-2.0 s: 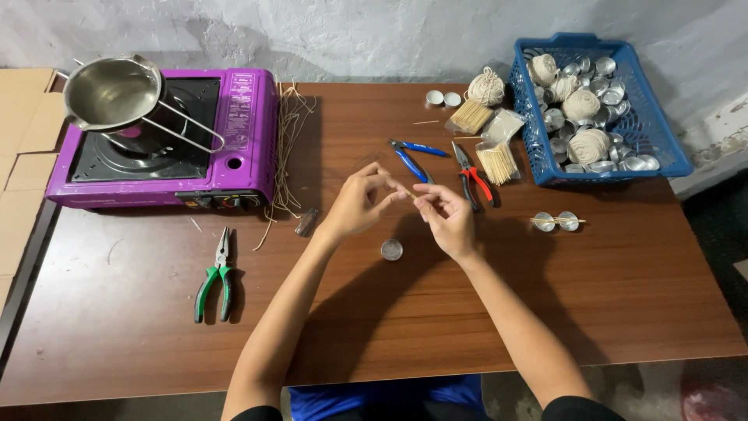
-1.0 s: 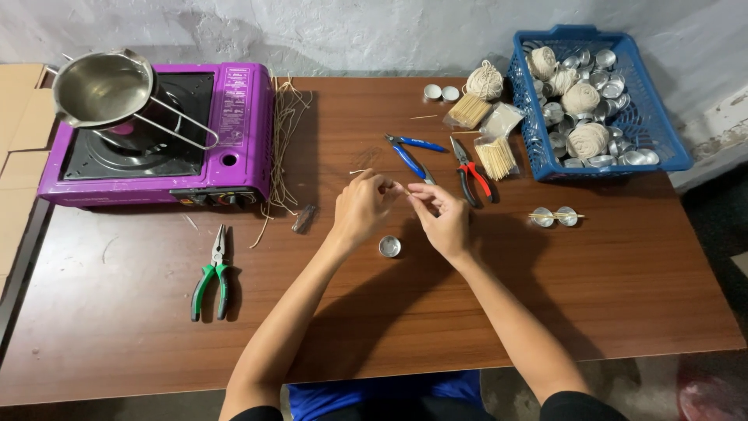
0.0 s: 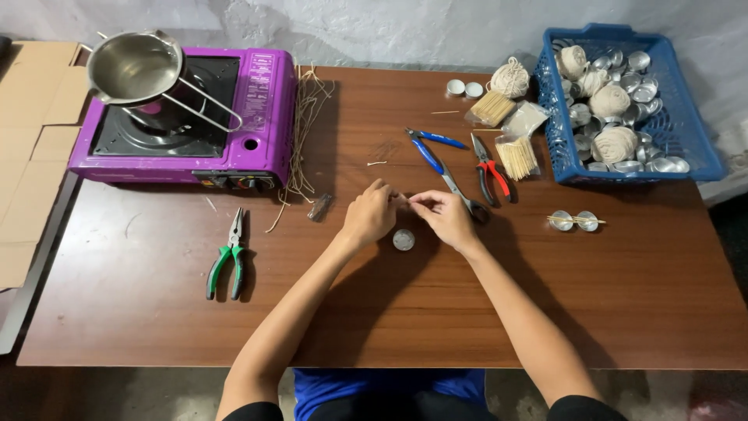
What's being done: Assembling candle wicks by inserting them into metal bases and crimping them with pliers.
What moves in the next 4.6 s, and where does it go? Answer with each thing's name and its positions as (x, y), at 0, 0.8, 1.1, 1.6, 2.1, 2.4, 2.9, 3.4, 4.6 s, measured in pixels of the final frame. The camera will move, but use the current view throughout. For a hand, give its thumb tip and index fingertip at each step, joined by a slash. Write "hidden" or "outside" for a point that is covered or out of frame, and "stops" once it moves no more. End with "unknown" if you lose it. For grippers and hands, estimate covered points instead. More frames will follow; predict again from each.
short white candle wick: (376, 163) (378, 164) (383, 162) (388, 169) (407, 174) stops
black-handled scissors: (462, 196) (462, 196) (454, 196) (460, 196) (416, 206) (417, 207) stops
left hand: (392, 204)/(394, 198) (372, 168)/(362, 165) (379, 164)/(376, 161) (381, 168)/(383, 166) (401, 176)/(401, 172) (402, 179)/(401, 173) (407, 184)/(405, 178) (407, 185)/(406, 179) (403, 184)/(394, 178)
right hand: (413, 205)/(409, 197) (453, 204)/(462, 185) (462, 224)/(475, 201) (468, 223)/(475, 205) (418, 232)/(417, 221) (415, 231)/(416, 222) (415, 231)/(417, 229) (415, 231)/(418, 231) (412, 226)/(415, 232)

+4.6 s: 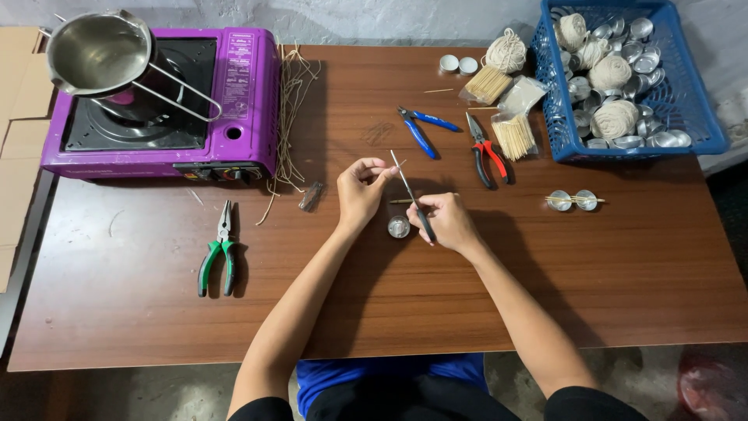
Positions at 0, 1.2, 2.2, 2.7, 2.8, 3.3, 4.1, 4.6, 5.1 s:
wooden toothpick wick holder: (403, 201) (403, 201) (403, 201) (403, 201) (403, 201) (403, 201) (400, 199) (428, 189) (427, 182)
short white candle wick: (402, 163) hidden (433, 170) (434, 168) (438, 168) (405, 180) (380, 164) (401, 173) (408, 177)
black-handled scissors: (415, 201) (453, 188) (446, 196) (438, 184) stops
left hand: (397, 170)/(387, 164) (319, 158)/(316, 157) (329, 162)/(318, 155) (343, 158)/(337, 149) (346, 159)/(343, 150) (407, 185)/(406, 175) (377, 160)/(373, 152) (400, 173)/(390, 160) (404, 174)/(393, 167)
right hand: (408, 214)/(411, 220) (462, 207)/(458, 188) (463, 182)/(451, 175) (437, 168)/(443, 169) (443, 166)/(448, 168) (407, 185)/(406, 177) (406, 202)/(405, 193) (428, 179)/(430, 164) (428, 184)/(440, 167)

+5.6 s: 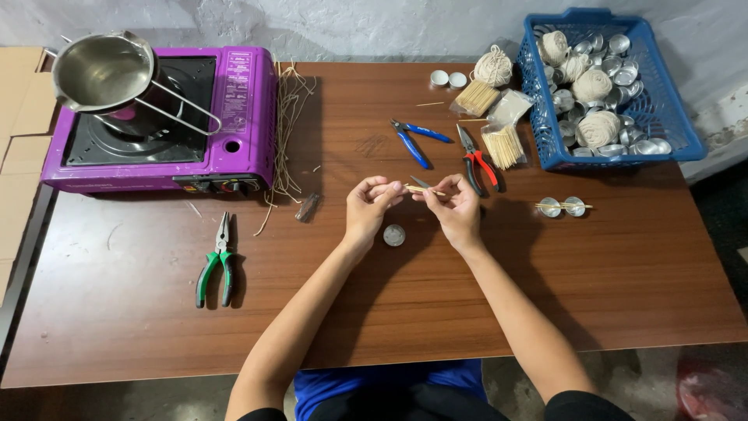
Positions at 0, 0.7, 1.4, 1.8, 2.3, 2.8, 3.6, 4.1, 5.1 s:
wooden toothpick wick holder: (423, 189) (420, 194) (420, 194) (417, 194) (419, 198) (419, 202) (418, 196) (412, 201) (409, 203)
left hand: (400, 184)/(389, 181) (398, 185)/(389, 180) (401, 188)/(391, 179) (397, 190)/(397, 176) (402, 192)/(395, 173) (403, 194)/(391, 176) (410, 195)/(396, 177) (413, 207)/(400, 184) (412, 208)/(408, 188)
right hand: (422, 192)/(435, 186) (419, 196)/(432, 197) (418, 197)/(431, 196) (419, 196)/(432, 196) (418, 199)/(427, 198) (412, 202)/(415, 194) (416, 199)/(420, 192) (415, 206)/(416, 199) (414, 206)/(411, 202)

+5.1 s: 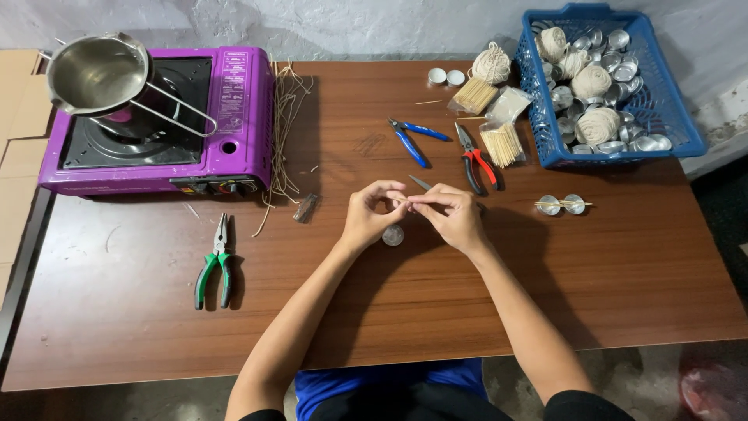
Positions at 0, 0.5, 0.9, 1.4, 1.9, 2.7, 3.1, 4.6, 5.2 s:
left hand: (411, 206)/(407, 187) (407, 203)/(406, 193) (403, 205)/(401, 203) (404, 197)/(403, 195) (405, 196)/(406, 188) (412, 199)/(411, 191) (412, 204)/(407, 204) stops

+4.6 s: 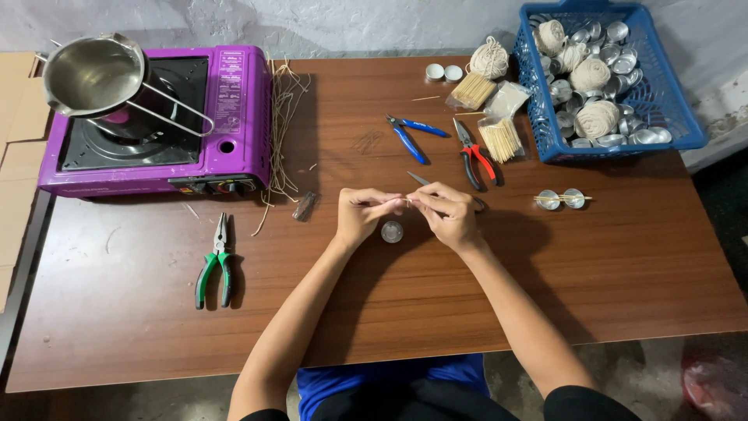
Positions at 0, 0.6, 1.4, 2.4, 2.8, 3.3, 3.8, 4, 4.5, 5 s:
wooden toothpick wick holder: (406, 199) (405, 198) (381, 169) (387, 163) (386, 164) (391, 165) stops
red and black pliers: (471, 150) (471, 150) (470, 149) (413, 197) stops
left hand: (406, 203)/(403, 196) (405, 203)/(402, 198) (366, 165)/(366, 169) (370, 166)/(372, 175) (371, 168)/(374, 176) (378, 171)/(378, 178) (378, 171)/(378, 178) (378, 170)/(378, 177) (381, 172)/(381, 178) (384, 170)/(382, 171)
right hand: (410, 196)/(406, 197) (409, 198)/(406, 195) (462, 166)/(480, 166) (418, 205)/(418, 216) (416, 205)/(415, 214) (419, 208)/(417, 210) (416, 206)/(409, 212) (416, 206)/(410, 212) (420, 207)/(418, 210) (418, 205)/(417, 209)

